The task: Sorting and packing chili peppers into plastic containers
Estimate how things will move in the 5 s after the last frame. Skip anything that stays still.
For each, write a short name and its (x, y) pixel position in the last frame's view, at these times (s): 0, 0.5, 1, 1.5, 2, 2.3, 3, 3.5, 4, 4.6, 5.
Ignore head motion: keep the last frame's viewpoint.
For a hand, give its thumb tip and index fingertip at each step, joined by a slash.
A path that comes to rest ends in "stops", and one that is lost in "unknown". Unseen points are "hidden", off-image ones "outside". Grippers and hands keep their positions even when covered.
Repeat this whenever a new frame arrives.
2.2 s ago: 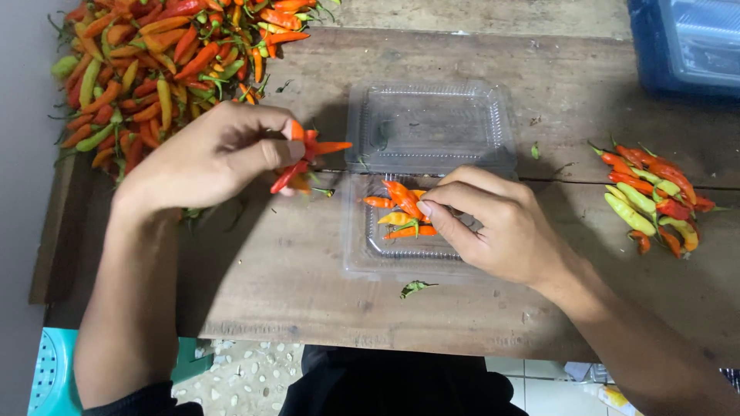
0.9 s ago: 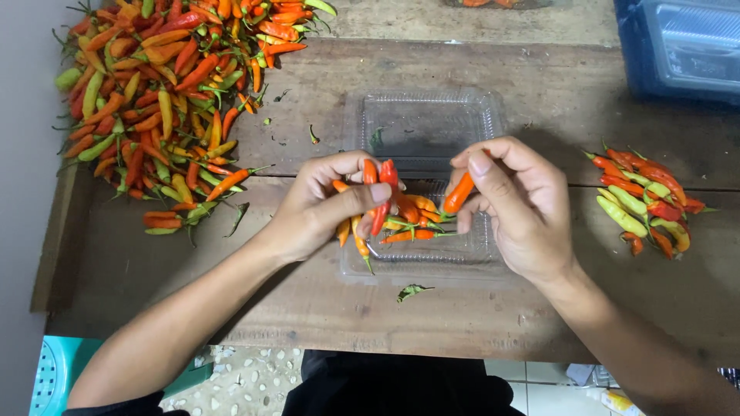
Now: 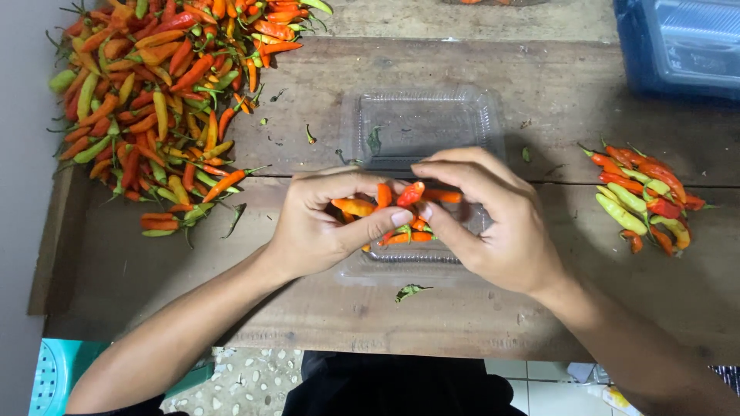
wrinkled red chili: (408, 196) (421, 212) (441, 180) (444, 177) (437, 171) (441, 171) (423, 175) (432, 198) (436, 202) (440, 206) hidden
small red-orange chili: (384, 194) (373, 197) (288, 131) (279, 123) (324, 156) (353, 146) (353, 207) (394, 167) (417, 198) (449, 181) hidden
yellow-orange chili with green stem: hidden hidden hidden hidden (299, 224) (306, 231) (324, 239) (332, 238) (350, 248) (354, 224) (370, 231)
orange chili with green stem: (354, 207) (348, 209) (271, 147) (267, 141) (306, 192) (309, 204) (319, 173) (324, 179) (344, 200) (347, 198) (361, 184)
left hand: (406, 217)/(399, 202) (400, 210)/(386, 218) (327, 124)/(311, 148) (307, 112)/(297, 122) (310, 143)/(333, 177) (346, 149)/(362, 172) (361, 154)/(367, 192) (380, 175)/(378, 173) (403, 208)/(394, 172) (359, 180)/(367, 145) (384, 180)/(380, 178)
right hand: (427, 206)/(417, 175) (431, 209)/(420, 204) (448, 181)/(441, 172) (450, 175)/(435, 165) (439, 184)/(436, 165) (446, 180)/(436, 155) (436, 186)/(430, 167) (422, 203)/(428, 194) (427, 206)/(420, 196) (458, 173)/(449, 170) (407, 231)/(412, 182)

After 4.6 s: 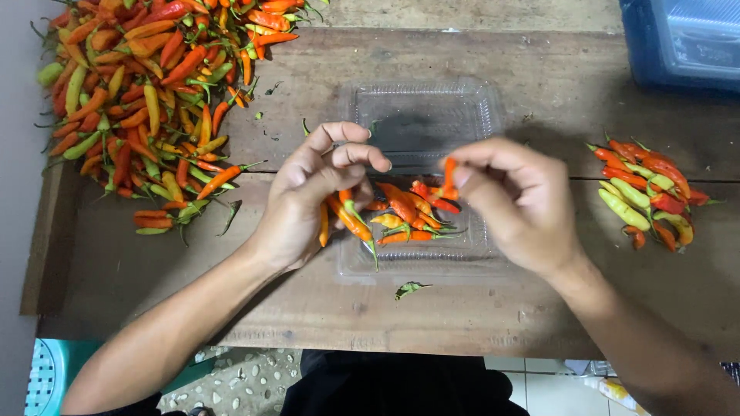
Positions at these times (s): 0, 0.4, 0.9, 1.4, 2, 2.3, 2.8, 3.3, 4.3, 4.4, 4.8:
yellow-orange chili with green stem: (353, 223) (369, 230) (394, 192) (468, 145) (434, 169) hidden hidden hidden hidden hidden hidden
orange chili with green stem: (345, 196) (360, 182) (345, 149) (368, 162) (389, 219) (384, 230) (377, 248) stops
small yellow-orange chili: (324, 225) (320, 216) (316, 205) (335, 214) (358, 210) (370, 208) (391, 204) (416, 193) (307, 142) (305, 145) (322, 117)
left hand: (358, 177)/(365, 141) (384, 177)/(379, 175) (336, 136)/(353, 133) (360, 151)/(379, 159) (412, 233)/(411, 220) (401, 229)/(410, 206) (377, 182)/(386, 155) (389, 196)/(407, 161) (292, 137)/(311, 112) (289, 154)/(324, 119) (314, 134)/(306, 118)
right hand: (460, 170)/(450, 166) (407, 230)/(412, 179) (420, 213)/(401, 185) (492, 147)/(481, 163) (451, 174)/(450, 158) (427, 202)/(429, 196) (442, 207)/(414, 191) (424, 205)/(422, 188) (441, 184)/(432, 189) (439, 183)/(430, 190) (444, 179)/(437, 187)

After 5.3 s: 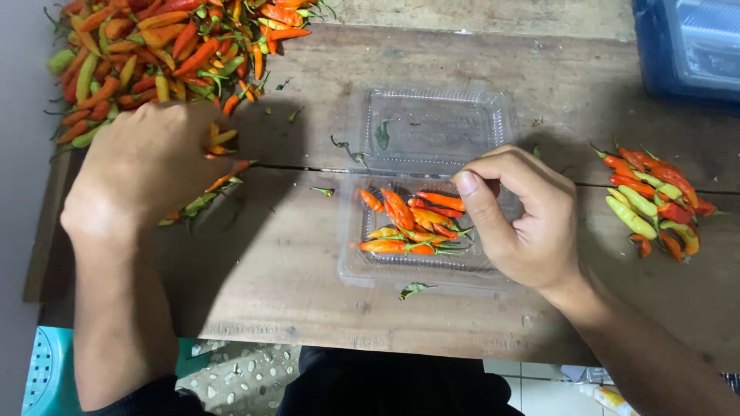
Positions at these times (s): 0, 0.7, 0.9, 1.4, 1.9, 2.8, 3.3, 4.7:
small yellow chili: hidden hidden hidden hidden (289, 80) (387, 127) (409, 163) hidden
smooth orange chili: hidden hidden hidden hidden hidden (372, 144) (381, 162) (406, 206)
thin red-orange chili: hidden hidden hidden hidden hidden (344, 192) (360, 209) (378, 242)
left hand: (241, 159)/(216, 131) (233, 148)/(226, 135) (234, 145)/(222, 113) (242, 116)/(237, 107) (283, 98)/(284, 82) (363, 138)/(388, 138) (386, 171)/(409, 170) (400, 183)/(414, 245)
right hand: (465, 175)/(465, 191) (460, 185)/(459, 197) (461, 186)/(460, 199) (463, 188)/(460, 199) (455, 187)/(453, 200) (467, 183)/(488, 224) (436, 203)/(435, 159) (436, 210)/(426, 187)

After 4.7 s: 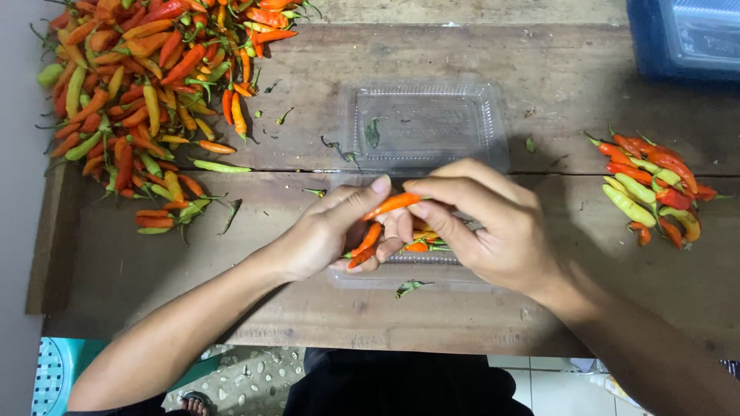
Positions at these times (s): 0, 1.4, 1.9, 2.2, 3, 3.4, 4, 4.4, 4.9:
smooth orange chili: (393, 205) (439, 158) (447, 157) (425, 180) hidden hidden hidden hidden hidden
thin red-orange chili: (367, 242) (342, 187) (355, 183) (363, 181) (423, 195) hidden hidden hidden hidden
left hand: (386, 181)/(404, 243) (391, 181)/(376, 180) (385, 197)/(399, 171) (352, 184)/(389, 148) (390, 195)/(401, 161) (335, 128)/(308, 151) (191, 65)/(177, 40) (195, 77)/(166, 34) (173, 90)/(179, 72)
right hand: (423, 207)/(412, 184) (479, 165)/(471, 160) (475, 162)/(479, 148) (452, 176)/(446, 177) (436, 197)/(441, 194) (433, 203)/(469, 214) (456, 176)/(489, 208) stops

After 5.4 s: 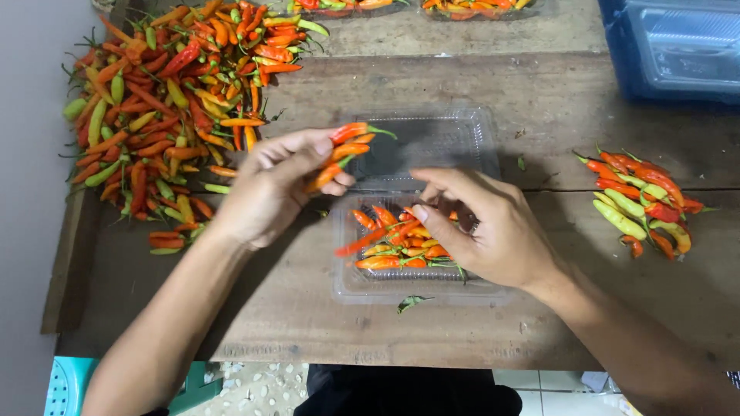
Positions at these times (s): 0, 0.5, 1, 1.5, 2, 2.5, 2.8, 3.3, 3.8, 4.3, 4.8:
long red-orange chili: (362, 242) (367, 259) (368, 253) (443, 179) (431, 241) hidden hidden hidden hidden hidden hidden
red-orange chili with curved stem: (349, 133) (354, 162) (337, 149) (351, 152) (355, 155) (392, 191) (399, 192) hidden hidden hidden hidden
plump orange chili: (348, 150) (343, 178) (329, 164) (341, 164) (347, 169) (385, 203) (389, 208) (382, 167) (388, 185) (409, 198) (420, 211)
yellow-orange chili with dark blemish: (325, 177) (332, 202) (326, 192) (335, 191) (339, 196) (350, 200) (357, 202) (368, 206) (369, 219) (382, 235) (368, 172)
left hand: (325, 148)/(345, 132) (336, 151)/(359, 157) (315, 139)/(340, 151) (329, 162)/(349, 151) (332, 168)/(359, 154) (384, 213)/(396, 163) (391, 217)/(382, 144) (356, 168)/(382, 168) (355, 171)/(391, 175) (380, 200)/(388, 169) (363, 190)/(363, 143)
right hand: (423, 211)/(415, 178) (390, 253)/(373, 225) (382, 250)/(383, 234) (456, 179)/(423, 171) (452, 219)/(435, 206) (426, 204)/(406, 173) (427, 195)/(413, 183) (432, 207)/(459, 225) (450, 190)/(484, 217) (437, 198)/(423, 180) (440, 187)/(436, 167)

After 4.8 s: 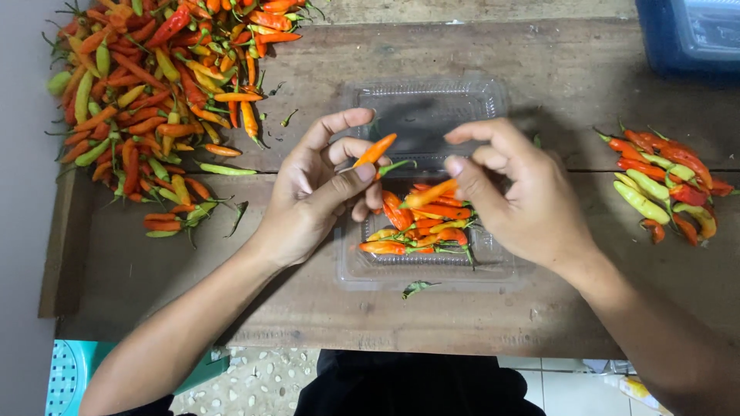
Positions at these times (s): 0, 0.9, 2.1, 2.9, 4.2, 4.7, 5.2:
yellow-orange chili with dark blemish: (375, 151) hidden (406, 188) (415, 189) (579, 115) stops
left hand: (369, 170)/(369, 119) (406, 234)/(434, 211) (391, 183)/(395, 180) (385, 186)/(388, 174) (381, 185)/(384, 139) (396, 229)/(438, 199) (401, 231)/(407, 219)
right hand: (452, 167)/(449, 146) (453, 238)/(441, 233) (433, 223)/(428, 197) (434, 203)/(435, 184) (431, 204)/(433, 182) (468, 207)/(473, 213) (467, 223)/(473, 216)

